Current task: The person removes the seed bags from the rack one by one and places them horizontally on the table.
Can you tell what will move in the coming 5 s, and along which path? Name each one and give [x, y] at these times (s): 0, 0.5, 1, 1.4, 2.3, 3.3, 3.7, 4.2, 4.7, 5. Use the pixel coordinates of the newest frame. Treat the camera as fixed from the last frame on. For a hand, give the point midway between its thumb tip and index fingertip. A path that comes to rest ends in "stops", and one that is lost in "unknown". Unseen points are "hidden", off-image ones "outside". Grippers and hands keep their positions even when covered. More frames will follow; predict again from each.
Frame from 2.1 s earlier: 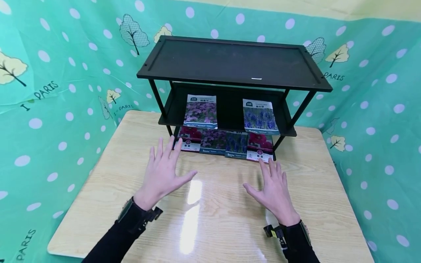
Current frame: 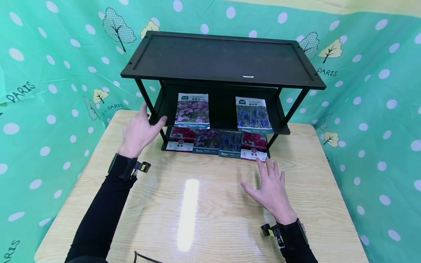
left hand: [153, 107] [152, 107] [153, 113] [152, 116] [153, 118] stops
right hand: [251, 173] [254, 173] [256, 176] [258, 178] [275, 158] [284, 137] [281, 131] [276, 126] stops

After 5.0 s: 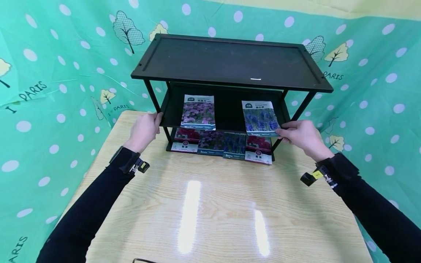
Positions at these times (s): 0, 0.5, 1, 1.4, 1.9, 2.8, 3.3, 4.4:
blue lavender seed packet: [261, 118] [268, 118] [271, 119] [274, 125] [286, 135] [302, 154] [307, 162] [294, 185]
right hand: [281, 129] [289, 129] [292, 130] [299, 137] [315, 146] [329, 172] [331, 182] [318, 201]

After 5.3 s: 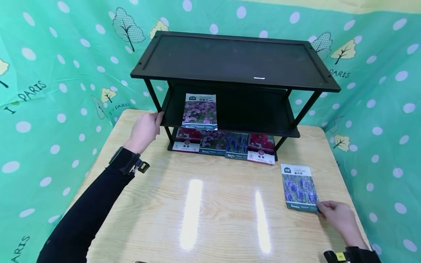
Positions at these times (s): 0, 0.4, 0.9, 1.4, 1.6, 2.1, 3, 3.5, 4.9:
right hand: [324, 207] [324, 210] [325, 209] [325, 203] [319, 196] [299, 184] [269, 166] [258, 168] [234, 134]

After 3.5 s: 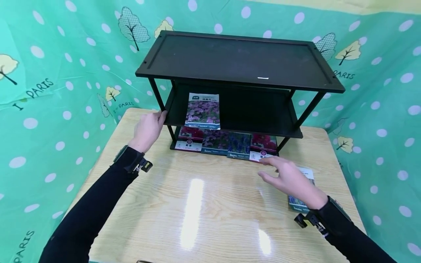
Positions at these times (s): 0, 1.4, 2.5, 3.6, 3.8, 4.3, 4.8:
right hand: [261, 168] [237, 134] [220, 128] stops

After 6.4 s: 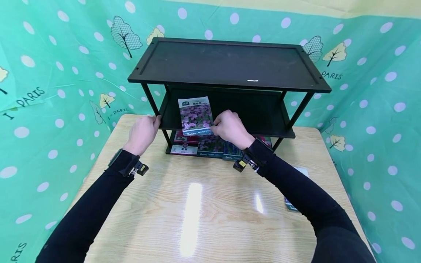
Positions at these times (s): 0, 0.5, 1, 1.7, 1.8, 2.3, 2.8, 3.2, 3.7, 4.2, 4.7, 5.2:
pink-purple flower seed packet: [196, 116] [196, 117] [196, 117] [196, 121] [198, 122] [205, 128] [220, 139] [227, 158] [241, 176] [254, 184] [262, 189] [266, 185]
right hand: [214, 130] [214, 129] [215, 128] [217, 129] [218, 130] [229, 136] [246, 147] [253, 165] [261, 184] [274, 194] [281, 204] [285, 203]

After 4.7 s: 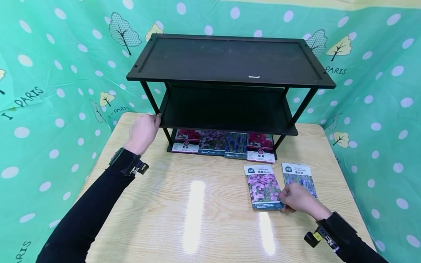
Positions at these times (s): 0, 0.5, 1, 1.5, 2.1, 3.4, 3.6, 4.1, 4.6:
right hand: [284, 203] [287, 201] [283, 201] [286, 181] [284, 162] [272, 160] [273, 158] [275, 160] [279, 161]

